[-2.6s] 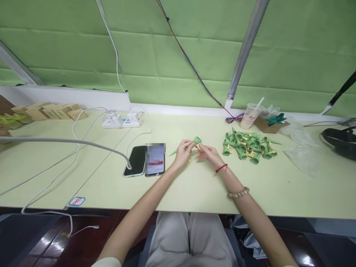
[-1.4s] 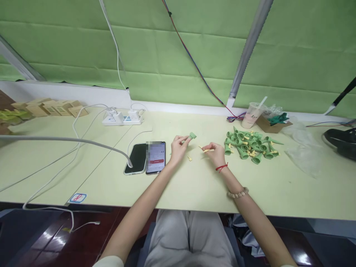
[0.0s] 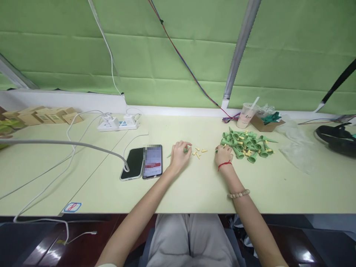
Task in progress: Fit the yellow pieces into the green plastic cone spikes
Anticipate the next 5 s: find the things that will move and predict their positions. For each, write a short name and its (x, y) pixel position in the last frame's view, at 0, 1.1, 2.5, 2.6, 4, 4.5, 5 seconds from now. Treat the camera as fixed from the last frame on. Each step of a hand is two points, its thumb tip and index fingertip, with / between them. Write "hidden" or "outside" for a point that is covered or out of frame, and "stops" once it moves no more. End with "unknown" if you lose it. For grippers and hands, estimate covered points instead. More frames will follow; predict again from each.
green plastic cone spike: (219, 148) (192, 145) (189, 145) (189, 145) (187, 147) (188, 147) (179, 145)
small yellow plastic piece: hidden (197, 148) (194, 147) (194, 147) (194, 150) (193, 150) (186, 145)
right hand: (218, 152)/(216, 150) (199, 144)/(198, 146) (195, 147)/(195, 149) (196, 147)/(195, 149) (194, 150)/(193, 149) (194, 150)/(192, 149) (199, 149)/(200, 151)

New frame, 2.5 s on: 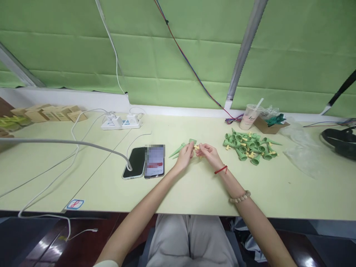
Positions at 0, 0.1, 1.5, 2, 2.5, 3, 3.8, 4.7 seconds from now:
green plastic cone spike: (192, 145) (191, 145) (190, 147) (191, 147) (182, 144) (193, 147) (193, 146) (186, 143)
small yellow plastic piece: (196, 147) (196, 147) (196, 150) (195, 150) (188, 145) (197, 151) (196, 151) (191, 145)
right hand: (198, 147)/(197, 149) (198, 147)/(197, 149) (196, 150)/(195, 149) (196, 151)/(194, 150) (201, 150)/(202, 151) (194, 153)/(196, 152) (198, 151)/(198, 150) (213, 153)/(214, 154)

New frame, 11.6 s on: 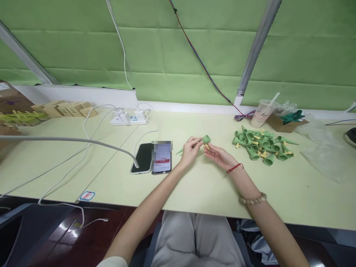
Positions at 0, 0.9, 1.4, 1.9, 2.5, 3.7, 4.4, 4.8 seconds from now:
right hand: (208, 144)/(205, 145) (205, 148)/(204, 148) (203, 150)/(207, 149) (207, 145)/(206, 147) (206, 146)/(201, 150) (208, 142)/(205, 145) (205, 144)/(202, 149) (206, 146)/(206, 148)

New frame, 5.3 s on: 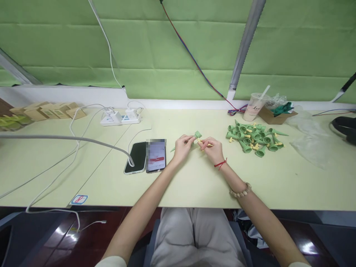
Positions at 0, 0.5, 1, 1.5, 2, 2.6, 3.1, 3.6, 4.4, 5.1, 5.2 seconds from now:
green plastic cone spike: (195, 137) (196, 136) (196, 137) (196, 137) (194, 146) (193, 144) (193, 147) hidden hidden hidden hidden
green plastic cone spike: hidden hidden hidden hidden (230, 135) (230, 133) (225, 132) (196, 141) (193, 141) stops
left hand: (195, 138)/(198, 139) (196, 137)/(199, 137) (195, 138)/(199, 139) (196, 138)/(198, 137) (198, 146)/(196, 145) (196, 147)/(197, 141) (199, 147)/(201, 143) (197, 143)/(200, 150) unknown
right hand: (199, 143)/(201, 150) (200, 139)/(195, 143) (199, 143)/(197, 142) (200, 142)/(200, 141) (210, 142)/(211, 141) (229, 141)/(226, 132) (221, 133)/(223, 128) (203, 137)/(201, 134) (198, 142)/(199, 145) stops

